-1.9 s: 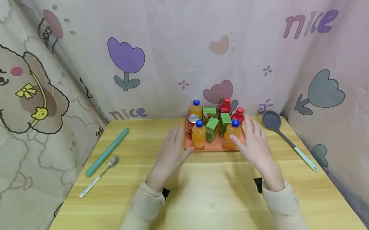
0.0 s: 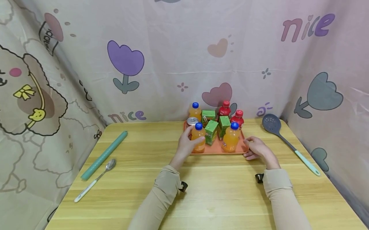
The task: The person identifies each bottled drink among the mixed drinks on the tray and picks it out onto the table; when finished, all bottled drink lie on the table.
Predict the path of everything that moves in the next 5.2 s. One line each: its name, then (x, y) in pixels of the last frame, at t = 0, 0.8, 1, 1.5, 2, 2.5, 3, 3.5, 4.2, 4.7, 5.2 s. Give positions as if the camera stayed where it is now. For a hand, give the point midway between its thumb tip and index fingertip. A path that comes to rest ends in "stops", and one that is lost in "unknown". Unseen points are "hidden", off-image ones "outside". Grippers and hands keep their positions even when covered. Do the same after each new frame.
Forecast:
orange drink bottle with blue cap: (198, 138) (192, 136) (187, 135) (172, 128) (158, 124) (152, 120) (152, 120) (149, 120) stops
left hand: (196, 131) (190, 128) (185, 126) (168, 121) (153, 116) (146, 112) (147, 112) (143, 112) (139, 111) (149, 95) (182, 105)

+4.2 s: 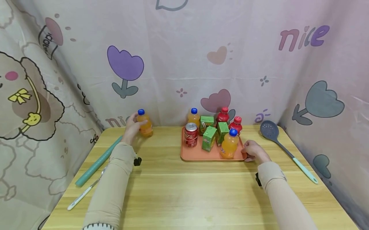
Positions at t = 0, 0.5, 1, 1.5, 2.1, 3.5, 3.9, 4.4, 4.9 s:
orange drink bottle with blue cap: (194, 118) (194, 118) (194, 118) (194, 118) (194, 118) (191, 117) (187, 114) (177, 114) (169, 117)
left hand: (137, 116) (148, 100) (181, 110) (187, 112) (192, 114) (188, 113) (184, 108) (173, 107) (164, 110)

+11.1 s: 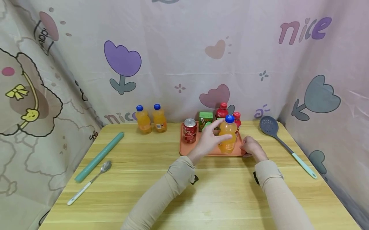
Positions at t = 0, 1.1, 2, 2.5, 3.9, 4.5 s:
orange drink bottle with blue cap: (228, 134) (190, 130) (148, 130) (137, 130) (132, 132) (133, 132)
left hand: (227, 127) (185, 122) (140, 124) (130, 124) (124, 126) (123, 117)

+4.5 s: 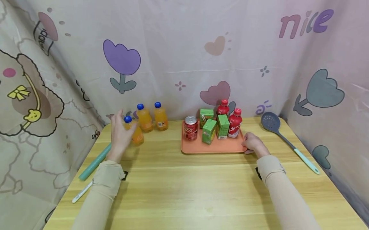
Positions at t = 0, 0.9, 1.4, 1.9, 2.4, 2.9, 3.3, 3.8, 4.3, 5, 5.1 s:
red and white drink bottle: (235, 123) (235, 123) (235, 123) (235, 123) (235, 123) (236, 123) (237, 124) (240, 122) (239, 116) (208, 115) (202, 115)
left hand: (124, 115) (198, 115) (220, 118) (228, 118) (233, 119) (233, 120) (236, 120) (240, 118) (239, 110) (202, 105) (195, 105)

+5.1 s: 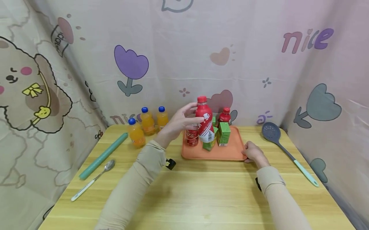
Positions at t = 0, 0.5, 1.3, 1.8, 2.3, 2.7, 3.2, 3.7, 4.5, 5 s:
red and white drink bottle: (205, 120) (179, 119) (170, 123) (170, 124) (171, 128) stops
left hand: (199, 110) (173, 111) (164, 117) (166, 119) (168, 123) (168, 123) (167, 124) (173, 116) unknown

